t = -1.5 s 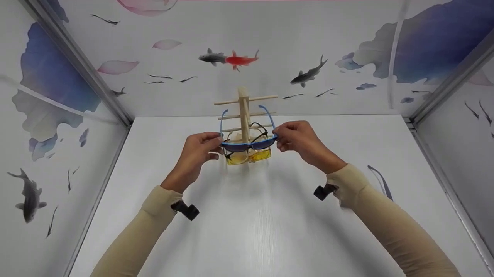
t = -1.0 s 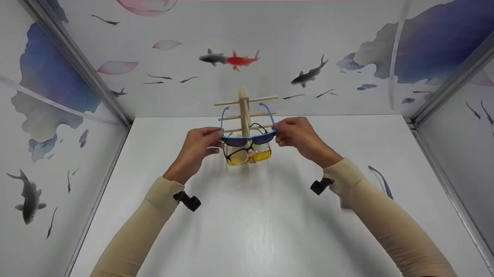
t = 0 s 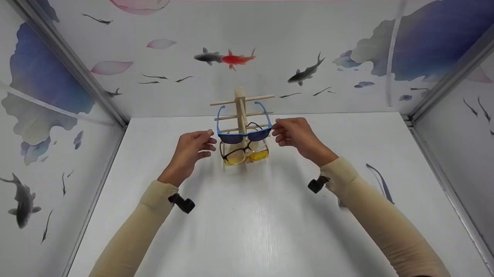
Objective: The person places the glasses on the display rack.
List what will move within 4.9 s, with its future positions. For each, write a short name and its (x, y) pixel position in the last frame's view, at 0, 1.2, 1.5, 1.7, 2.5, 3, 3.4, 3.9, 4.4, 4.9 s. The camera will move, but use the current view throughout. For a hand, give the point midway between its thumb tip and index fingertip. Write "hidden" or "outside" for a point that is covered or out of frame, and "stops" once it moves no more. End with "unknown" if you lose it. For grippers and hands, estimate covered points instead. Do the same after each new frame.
left hand: (218, 135) (226, 157) (225, 154) (224, 153) (227, 143) (221, 149) (227, 168) (250, 183) (269, 185) (282, 185)
right hand: (277, 126) (270, 139) (270, 140) (270, 140) (271, 140) (278, 143) (296, 150) (319, 163) (335, 170) (344, 174)

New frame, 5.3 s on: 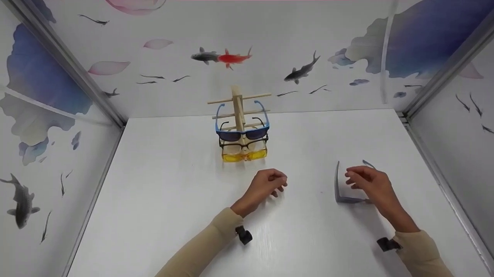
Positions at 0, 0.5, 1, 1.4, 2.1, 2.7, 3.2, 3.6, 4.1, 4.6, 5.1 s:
gray-framed sunglasses: (363, 201) (363, 201) (363, 201) (359, 194) (354, 194) (350, 196) (335, 200) (322, 205) (305, 207) (303, 205) (303, 203)
left hand: (289, 179) (303, 182) (317, 186) (325, 189) (341, 195) (329, 190) (314, 191) (300, 193) (286, 192) (284, 190) (281, 186)
right hand: (350, 173) (370, 177) (385, 185) (388, 191) (388, 193) (376, 193) (358, 194) (344, 195) (331, 192) (329, 191) (329, 187)

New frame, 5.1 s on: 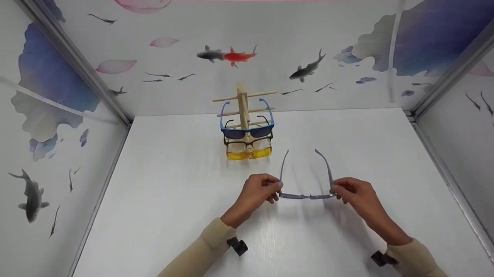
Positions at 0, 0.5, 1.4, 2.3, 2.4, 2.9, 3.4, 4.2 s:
gray-framed sunglasses: (307, 197) (310, 191) (309, 174) (302, 156) (301, 154) (291, 145) (277, 138) (255, 128)
left hand: (286, 184) (286, 180) (282, 160) (273, 144) (271, 142) (260, 131) (247, 126) (229, 119)
right hand: (334, 186) (337, 178) (338, 161) (332, 143) (331, 140) (321, 130) (308, 123) (286, 115)

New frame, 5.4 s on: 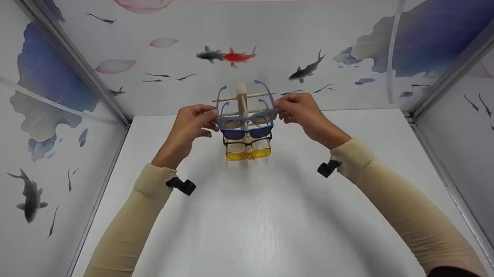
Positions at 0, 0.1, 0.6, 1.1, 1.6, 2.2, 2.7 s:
left hand: (223, 113) (222, 113) (222, 111) (223, 110) (223, 112) (221, 112) (217, 127)
right hand: (277, 107) (276, 107) (275, 105) (276, 105) (276, 105) (280, 105) (297, 122)

